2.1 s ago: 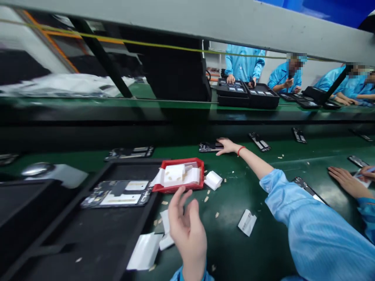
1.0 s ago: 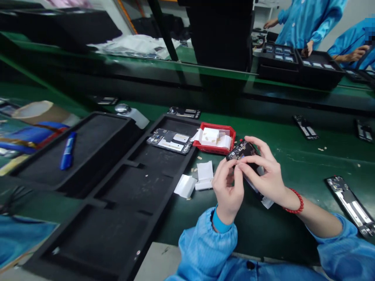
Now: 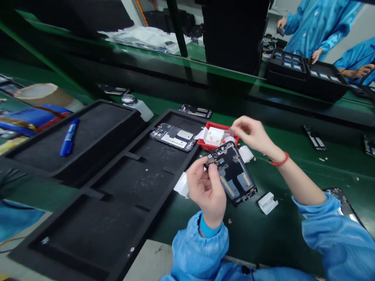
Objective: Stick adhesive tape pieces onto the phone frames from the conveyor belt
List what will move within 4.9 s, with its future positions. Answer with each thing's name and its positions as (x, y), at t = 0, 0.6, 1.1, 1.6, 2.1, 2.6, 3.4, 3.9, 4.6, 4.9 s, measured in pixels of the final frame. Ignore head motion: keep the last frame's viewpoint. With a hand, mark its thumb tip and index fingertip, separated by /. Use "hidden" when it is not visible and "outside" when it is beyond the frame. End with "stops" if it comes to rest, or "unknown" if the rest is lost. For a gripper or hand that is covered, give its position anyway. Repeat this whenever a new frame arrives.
black phone frame: (231, 173) (232, 178) (233, 176) (233, 175) (232, 175) (233, 176) (233, 176) (233, 175) (234, 177) (235, 180)
left hand: (213, 165)/(208, 158) (221, 168)/(207, 154) (222, 170)/(207, 156) (224, 172)/(206, 158) (226, 171)/(208, 155) (224, 174)/(209, 157) (226, 169)/(210, 152) (227, 168)/(210, 152) (227, 169)/(211, 152) (221, 170)/(213, 153)
right hand: (233, 129)/(234, 136) (247, 154)/(245, 153) (232, 170)/(232, 175) (232, 169)/(233, 174) (233, 170)/(232, 173) (234, 170)/(233, 171) (238, 171)/(232, 170) (238, 172)/(233, 170) (236, 168)/(237, 167) (240, 167)/(239, 165)

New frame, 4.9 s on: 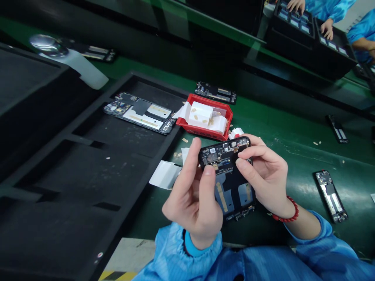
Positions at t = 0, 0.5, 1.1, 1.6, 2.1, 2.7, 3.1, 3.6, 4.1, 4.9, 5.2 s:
black phone frame: (229, 178) (230, 182) (231, 187) (290, 110) (321, 126) stops
black phone frame: (216, 93) (216, 93) (216, 93) (216, 93) (236, 95) (245, 161) (249, 176) (251, 182) (234, 161) (229, 184) (228, 182)
left hand: (209, 165)/(195, 144) (208, 161)/(199, 140) (221, 157)/(206, 137) (205, 156)/(188, 131) (219, 152)/(218, 144) (233, 155)/(228, 140) (228, 162)/(234, 161) (231, 164)/(242, 159) (210, 164)/(215, 159) (210, 183)/(180, 185) (214, 185)/(176, 176)
right hand: (235, 160)/(236, 160) (251, 195)/(253, 164) (249, 196)/(252, 167) (288, 113)/(289, 108) (241, 96)/(243, 91) (241, 157)/(245, 144) (238, 160)/(233, 159) (240, 153)/(238, 153) (261, 144)/(254, 151) (243, 167)/(242, 175) (226, 181)/(229, 190)

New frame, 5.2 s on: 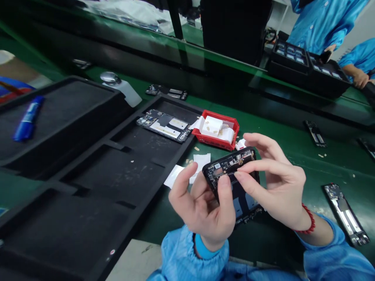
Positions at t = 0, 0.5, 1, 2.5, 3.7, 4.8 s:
black phone frame: (236, 184) (234, 183) (234, 181) (233, 186) (258, 190) (243, 192)
white tape backing sheet: hidden hidden hidden hidden (286, 202) (292, 175)
left hand: (226, 174)/(201, 160) (224, 176)/(202, 158) (225, 173)/(205, 155) (221, 173)/(204, 150) (271, 188)/(275, 188) (253, 179)/(252, 163)
right hand: (235, 173)/(238, 178) (234, 177)/(237, 183) (234, 174)/(234, 182) (235, 165)/(240, 161) (284, 190)/(281, 190) (295, 199)/(298, 201)

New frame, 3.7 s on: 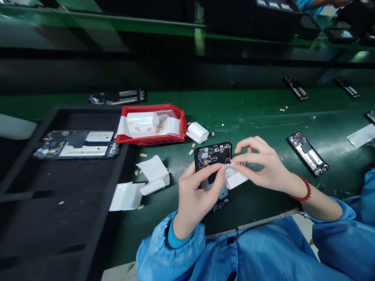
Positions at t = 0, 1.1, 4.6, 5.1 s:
black phone frame: (213, 173) hidden (164, 209) hidden
white tape backing sheet: (236, 176) (228, 152) stops
left hand: (222, 168)/(226, 167) (201, 166)/(198, 149) unknown
right hand: (233, 166)/(231, 166) (222, 180)/(227, 180) (190, 197)/(177, 212) (209, 186)/(203, 151)

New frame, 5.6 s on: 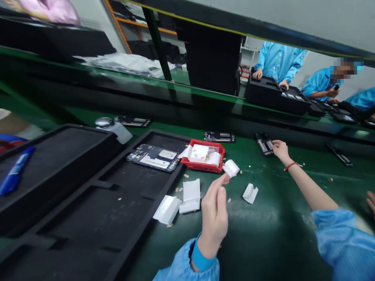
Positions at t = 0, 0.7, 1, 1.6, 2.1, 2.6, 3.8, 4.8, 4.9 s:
black phone frame: (264, 144) (278, 147) stops
black phone frame: (219, 137) (228, 160) (229, 184) (229, 189) (230, 188) (213, 198) (211, 196) (209, 191) (210, 192)
left hand: (219, 187)/(226, 176) (210, 180)/(203, 168) (225, 186)/(210, 172) (216, 192)/(222, 189) (220, 191)/(224, 188) (193, 186)/(176, 178) (203, 192)/(191, 183) (211, 193)/(190, 183) (211, 193)/(190, 182)
right hand: (267, 139)/(268, 137) (232, 178)/(239, 154) (229, 188)/(232, 183) (224, 186)/(219, 187) (226, 186)/(224, 191) (208, 145)/(215, 148) (216, 194)/(214, 199) stops

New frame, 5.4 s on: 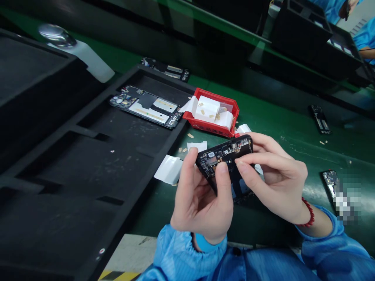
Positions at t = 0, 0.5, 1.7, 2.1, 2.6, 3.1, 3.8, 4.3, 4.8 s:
black phone frame: (228, 168) (239, 178) (246, 172) (247, 175) (244, 178) (261, 188) (276, 187) (273, 180) (273, 178)
white tape backing sheet: hidden hidden (268, 177) (269, 180) (274, 181) stops
small adhesive tape piece: hidden hidden hidden hidden hidden hidden (284, 165) (278, 186) (275, 189)
left hand: (221, 163)/(193, 147) (223, 164)/(207, 135) (257, 168)/(258, 167) (257, 169)/(258, 167) (247, 166)/(258, 154) (260, 175)/(272, 154) (264, 168)/(274, 180) (268, 190)/(288, 167) (274, 182)/(280, 162)
right hand: (238, 166)/(234, 169) (236, 152)/(238, 148) (263, 168)/(261, 168) (269, 170)/(265, 174) (275, 164)/(272, 168) (271, 162)/(267, 164) (285, 164)/(286, 174) (281, 188)/(290, 199) (276, 189)/(290, 201)

